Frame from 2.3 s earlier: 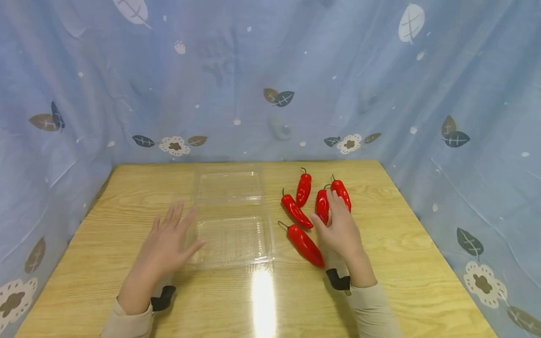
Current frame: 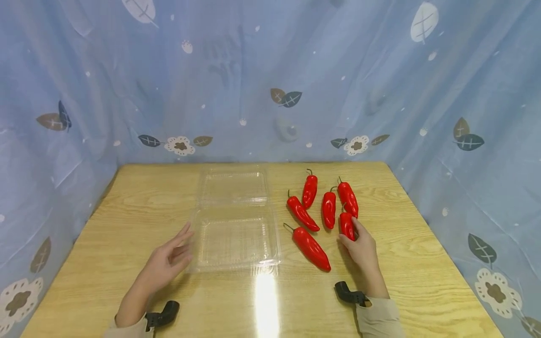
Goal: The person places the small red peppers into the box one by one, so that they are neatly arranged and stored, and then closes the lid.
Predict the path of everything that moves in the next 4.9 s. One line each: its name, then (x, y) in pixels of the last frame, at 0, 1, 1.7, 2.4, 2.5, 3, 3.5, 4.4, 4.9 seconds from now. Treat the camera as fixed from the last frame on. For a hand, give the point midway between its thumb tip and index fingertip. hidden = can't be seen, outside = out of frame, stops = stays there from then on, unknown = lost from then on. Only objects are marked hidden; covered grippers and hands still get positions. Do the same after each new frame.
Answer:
red chili pepper: (348, 232) (349, 227) (341, 224) (327, 222) (324, 221) (301, 218) (282, 223) (246, 231) (237, 246)
right hand: (349, 227) (351, 223) (342, 220) (328, 218) (325, 217) (304, 219) (283, 221) (245, 230) (234, 245)

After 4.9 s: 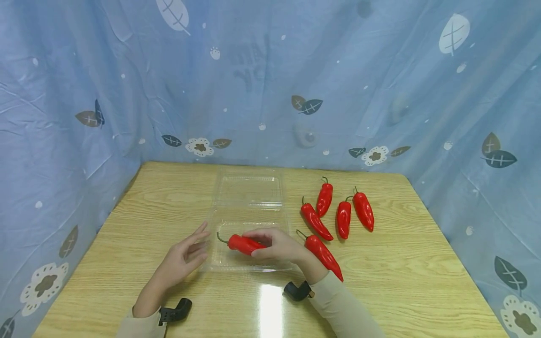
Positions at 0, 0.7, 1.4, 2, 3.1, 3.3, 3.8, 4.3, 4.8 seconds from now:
red chili pepper: (250, 248) (251, 256) stops
right hand: (247, 247) (245, 256) (246, 259) (246, 260) (255, 234) (265, 232) (299, 238) (327, 244) (328, 251)

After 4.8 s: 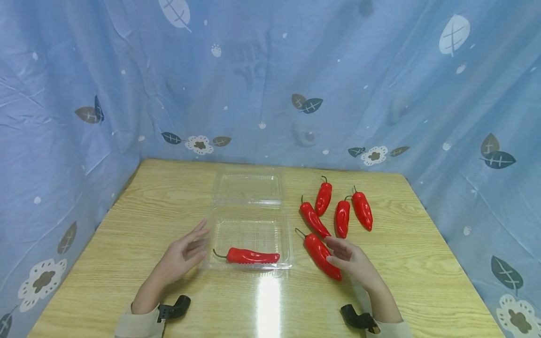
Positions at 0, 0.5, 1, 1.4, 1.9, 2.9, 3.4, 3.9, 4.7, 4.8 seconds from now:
red chili pepper: (322, 256) (322, 256) (320, 256) (318, 255) (317, 252) (321, 241) (321, 238) (313, 235) (291, 227) (287, 226)
right hand: (327, 250) (324, 251) (320, 253) (319, 252) (318, 250) (324, 239) (323, 237) (315, 233) (292, 224) (288, 224)

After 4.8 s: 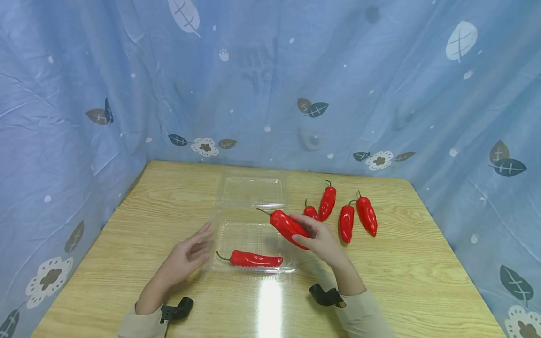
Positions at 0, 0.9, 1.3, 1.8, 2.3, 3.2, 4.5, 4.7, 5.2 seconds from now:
red chili pepper: (291, 229) (264, 232) (261, 235) (260, 240) (258, 246) stops
right hand: (292, 227) (264, 230) (261, 234) (258, 240) (256, 244) (255, 246) (254, 232) (257, 229) (281, 220)

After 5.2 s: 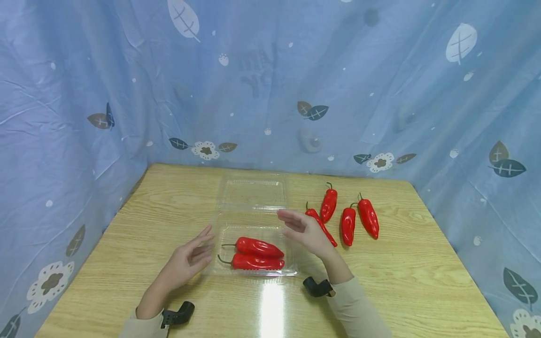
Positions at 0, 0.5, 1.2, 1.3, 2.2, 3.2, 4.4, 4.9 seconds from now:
right hand: (282, 223) (316, 217) (358, 209) (362, 209) (375, 207) (373, 211) (379, 207) (371, 202)

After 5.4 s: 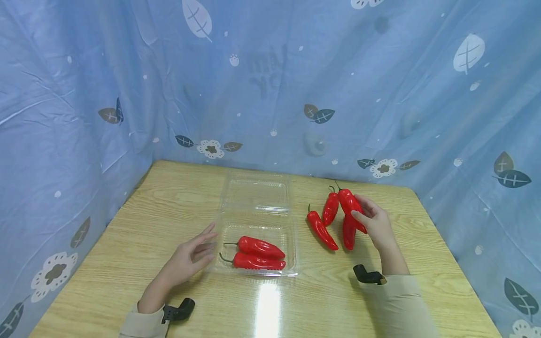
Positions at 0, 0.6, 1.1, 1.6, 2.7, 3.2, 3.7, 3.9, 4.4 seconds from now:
red chili pepper: (353, 209) (330, 210) (311, 214) (293, 217) (271, 222) (264, 228) (264, 232) stops
right hand: (355, 202) (333, 206) (313, 210) (294, 213) (270, 220) (262, 227) (261, 231) stops

